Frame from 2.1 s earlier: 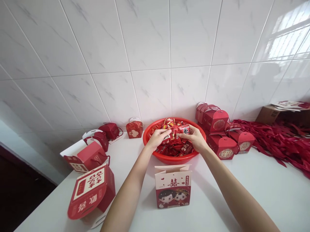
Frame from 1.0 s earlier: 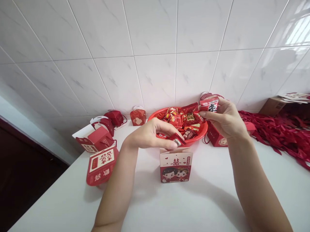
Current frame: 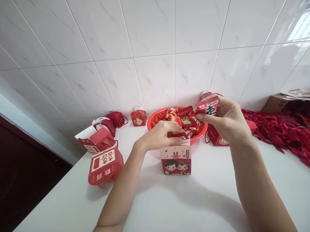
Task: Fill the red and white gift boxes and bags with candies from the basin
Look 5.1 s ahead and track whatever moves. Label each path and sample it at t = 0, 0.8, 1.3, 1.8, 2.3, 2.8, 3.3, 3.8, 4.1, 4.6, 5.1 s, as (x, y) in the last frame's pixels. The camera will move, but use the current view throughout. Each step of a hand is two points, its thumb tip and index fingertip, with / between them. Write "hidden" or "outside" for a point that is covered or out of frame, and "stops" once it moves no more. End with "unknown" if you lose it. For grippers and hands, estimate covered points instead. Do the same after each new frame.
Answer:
red and white gift box with cartoon couple: (176, 158) (173, 159) (174, 157) (176, 161) (177, 161) (178, 162) (178, 157) (178, 159) (178, 160) (244, 158) (268, 143)
red and white snack packet with black character: (208, 108) (205, 109) (202, 112) (185, 127) (179, 132) (178, 147) hidden hidden hidden hidden hidden
red candy packet with white label: (178, 135) (170, 136) hidden hidden hidden hidden hidden hidden hidden hidden hidden
left hand: (184, 141)/(185, 139) (173, 144)/(171, 144) (169, 144)/(172, 145) (169, 152)/(173, 143) (169, 153)/(169, 143) (169, 152)/(174, 143) (172, 149)/(181, 133) (168, 148)/(171, 145) (170, 151)/(175, 151) (171, 145)/(175, 134) (169, 143)/(174, 133)
right hand: (196, 115)/(200, 109) (194, 117)/(199, 112) (190, 119)/(194, 115) (180, 134)/(176, 132) (174, 137)/(172, 134) (174, 138)/(172, 137) (183, 132)/(180, 130) (183, 142)/(191, 147) (182, 144)/(187, 147) (257, 143)/(262, 150) (282, 137)/(284, 133)

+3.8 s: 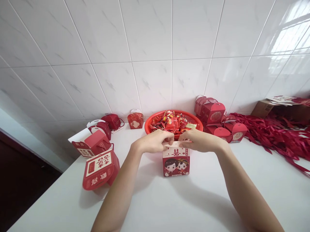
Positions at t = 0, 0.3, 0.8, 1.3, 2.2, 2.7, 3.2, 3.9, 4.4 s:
red and white gift box with cartoon couple: (176, 160) (176, 162) (238, 159) (258, 144) (261, 146) (261, 146) (261, 146) (261, 146) hidden
red gift box with cream panel and Chinese characters: (101, 171) (101, 171) (101, 171) (101, 171) (106, 175) (143, 175) (180, 175) (179, 177) (178, 168)
left hand: (166, 150)/(169, 147) (168, 153)/(173, 153) (170, 146)/(174, 136) (168, 145)/(172, 135) (126, 163)/(124, 156) unknown
right hand: (180, 144)/(189, 149) (180, 146)/(185, 148) (248, 144)/(253, 150) (270, 138)/(272, 135) (191, 174)/(187, 173) (192, 173)/(187, 168) (187, 178)/(174, 169) (194, 158)/(190, 155) (196, 166)/(189, 152)

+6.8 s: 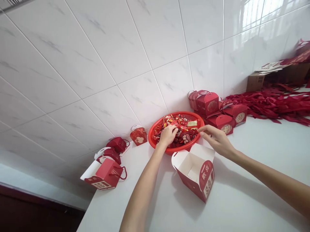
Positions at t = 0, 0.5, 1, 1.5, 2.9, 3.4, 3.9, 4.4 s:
flat red packet with gold print: hidden hidden hidden hidden (182, 122) (187, 119) (188, 123) (188, 122)
left hand: (177, 128)/(178, 132) (176, 125)/(177, 129) (182, 141)/(185, 135) (186, 144)/(187, 139) (178, 128)/(176, 119) (181, 143)/(187, 138) (185, 147)/(184, 140) (185, 141)/(183, 141)
right hand: (200, 132)/(198, 133) (180, 126)/(184, 123) (184, 117)/(187, 114) (184, 124)/(185, 126) (181, 123)/(180, 122) (186, 116)/(188, 115) (183, 119)/(185, 116) (184, 118)/(185, 116)

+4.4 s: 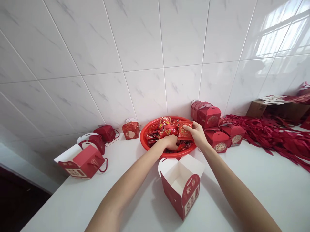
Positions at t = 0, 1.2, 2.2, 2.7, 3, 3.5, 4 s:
flat red packet with gold print: (186, 130) (185, 130) (185, 135) (187, 135) (188, 140) (177, 160) (178, 185)
small red and white wrapped candy: hidden (172, 123) (173, 124) (177, 155) (178, 167) (180, 190) hidden
left hand: (177, 149)/(175, 149) (171, 127)/(166, 133) (170, 125)/(169, 132) (173, 145)/(163, 145) (170, 151)/(160, 152) (167, 172)/(161, 168) (173, 177)/(166, 173)
right hand: (183, 125)/(184, 124) (183, 125)/(185, 124) (180, 128)/(180, 131) (181, 127)/(182, 129) (179, 134)/(181, 135) (176, 163)/(168, 170) (191, 166)/(186, 153)

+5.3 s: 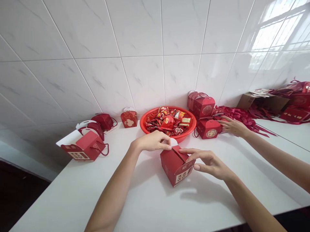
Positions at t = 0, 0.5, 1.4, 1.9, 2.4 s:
red gift box with cream panel and Chinese characters: (177, 164) (177, 166) (213, 157) (226, 126) (224, 122)
left hand: (173, 149)/(168, 150) (176, 153)/(169, 158) (180, 165)/(184, 156) (171, 152)/(173, 144) (169, 154)/(171, 145)
right hand: (192, 167)/(185, 164) (181, 162)/(179, 148) (211, 156)/(215, 147) (220, 117)/(226, 117) (230, 116)/(235, 109)

